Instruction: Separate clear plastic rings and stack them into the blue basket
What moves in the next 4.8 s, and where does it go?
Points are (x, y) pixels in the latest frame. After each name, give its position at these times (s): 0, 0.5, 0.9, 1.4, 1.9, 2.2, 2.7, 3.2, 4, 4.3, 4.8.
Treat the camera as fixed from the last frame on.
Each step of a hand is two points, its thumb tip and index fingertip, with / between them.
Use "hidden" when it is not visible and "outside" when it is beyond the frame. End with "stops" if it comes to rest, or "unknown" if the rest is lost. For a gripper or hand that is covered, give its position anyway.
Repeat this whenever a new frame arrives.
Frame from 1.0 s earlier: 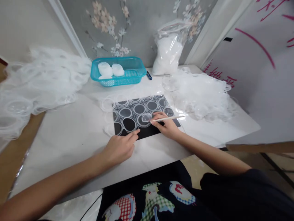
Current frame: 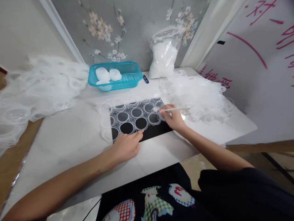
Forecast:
white pen-shaped craft knife: (173, 109) (169, 117) (169, 117) (170, 121) (187, 109) (182, 113) (179, 118) (172, 98) (170, 102) (160, 112) (200, 77)
left hand: (135, 142)/(140, 139) (146, 135)/(151, 130) (148, 135)/(152, 130) (148, 135)/(150, 133) (151, 132)/(156, 129) (158, 129)/(163, 125) (159, 128)/(163, 124) (155, 120)/(159, 114) (151, 117)/(157, 111) (151, 118)/(157, 111) (150, 115)/(155, 109)
right hand: (162, 106)/(159, 109) (157, 120)/(155, 122) (158, 120)/(155, 122) (158, 123)/(154, 124) (174, 108)/(171, 111) (170, 115)/(168, 117) (169, 118)/(166, 118) (164, 99)/(162, 102) (161, 104)/(159, 105) (161, 106)/(157, 106) (194, 78)/(195, 79)

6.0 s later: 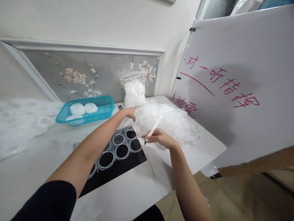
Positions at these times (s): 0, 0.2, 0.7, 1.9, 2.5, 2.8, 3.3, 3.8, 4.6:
white pen-shaped craft knife: (153, 129) (155, 127) (158, 123) (151, 127) (161, 124) (157, 127) (132, 135) (133, 136) (131, 162)
left hand: (138, 120)/(140, 112) (141, 117)/(140, 115) (159, 112)/(157, 112) (139, 117)/(137, 116) (149, 114)/(151, 106) (124, 151)/(128, 147) (124, 167)/(124, 155) (123, 171)/(123, 156) (123, 176)/(123, 155)

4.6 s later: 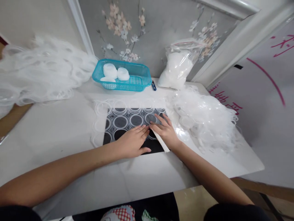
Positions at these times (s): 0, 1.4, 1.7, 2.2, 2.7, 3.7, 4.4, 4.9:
white pen-shaped craft knife: (160, 140) (156, 108) (154, 121) (151, 121) (148, 130) (209, 109) (227, 110) (257, 132)
left hand: (151, 150)/(150, 131) (139, 166)/(137, 137) (140, 158)/(138, 135) (139, 153)/(137, 133) (137, 159)/(136, 133) (165, 83)/(161, 82) (201, 103)/(192, 101) (213, 97)/(219, 95)
right hand: (155, 126)/(150, 126) (146, 111)/(145, 117) (140, 120)/(139, 121) (139, 123)/(136, 125) (144, 119)/(139, 120) (194, 103)/(187, 105) (210, 101)/(202, 104) (247, 111)/(237, 107)

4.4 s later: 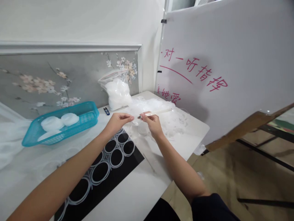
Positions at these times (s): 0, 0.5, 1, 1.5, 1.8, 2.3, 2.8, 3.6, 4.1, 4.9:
white pen-shaped craft knife: (155, 113) (175, 119) (154, 122) (90, 165) (91, 167) (98, 190) (66, 184) (69, 160) (169, 107) (77, 174)
flat sheet of clear plastic rings: (94, 160) (94, 160) (94, 160) (94, 160) (94, 160) (94, 160) (94, 160) (95, 167) stops
left hand: (136, 118)/(134, 118) (148, 106)/(152, 102) (107, 155)/(112, 149) (93, 210)/(90, 190) (96, 210)/(90, 192) (93, 211)/(90, 191) (97, 213)/(81, 196) (99, 216)/(81, 200) (91, 214)/(78, 201) outside/(79, 207)
right hand: (141, 114)/(140, 117) (162, 109)/(158, 109) (138, 124)/(137, 125) (75, 184)/(76, 186) (76, 185)/(78, 187) (84, 177)/(80, 181) (49, 209)/(54, 207) (63, 164)/(61, 167) (151, 109)/(152, 107) (62, 197)/(64, 197)

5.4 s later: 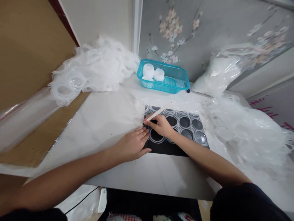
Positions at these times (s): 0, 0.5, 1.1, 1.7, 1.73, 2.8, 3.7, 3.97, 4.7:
white pen-shaped craft knife: (156, 114) (160, 123) (159, 116) (200, 89) (200, 89) (169, 126) (191, 121) (189, 121) (217, 119)
left hand: (151, 149)/(149, 135) (149, 151)/(150, 136) (149, 153)/(151, 136) (149, 153)/(149, 140) (149, 152)/(149, 140) (154, 149)/(152, 131) (172, 144)/(168, 128) (169, 146)/(167, 128) (168, 146)/(166, 128)
right hand: (144, 122)/(144, 123) (146, 126)/(142, 127) (145, 124)/(144, 125) (174, 88)/(167, 89) (179, 86)/(171, 87) (156, 127)/(152, 127) (176, 120)/(173, 122) (174, 121)/(170, 123) (209, 110)/(200, 110)

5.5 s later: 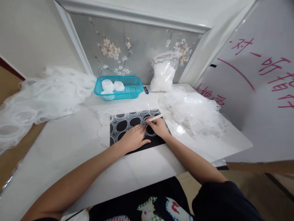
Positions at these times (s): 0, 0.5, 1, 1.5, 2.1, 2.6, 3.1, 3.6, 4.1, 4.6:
white pen-shaped craft knife: (156, 118) (157, 118) (156, 118) (180, 98) (166, 116) (163, 115) (191, 113) (200, 85) (172, 127) (172, 127)
left hand: (150, 142)/(146, 129) (150, 143)/(147, 130) (150, 142)/(147, 130) (150, 143)/(147, 131) (160, 135)/(156, 125) (161, 137)/(156, 124) (161, 134)/(155, 127) (159, 137)/(155, 126) (162, 144)/(161, 134) (164, 146)/(162, 134)
right hand: (147, 120)/(146, 122) (148, 120)/(147, 123) (148, 120)/(147, 122) (168, 106)/(163, 106) (160, 117)/(158, 119) (166, 112)/(162, 111) (175, 109)/(172, 112) (181, 88)/(179, 90) (164, 127)/(162, 128) (163, 128)/(161, 129)

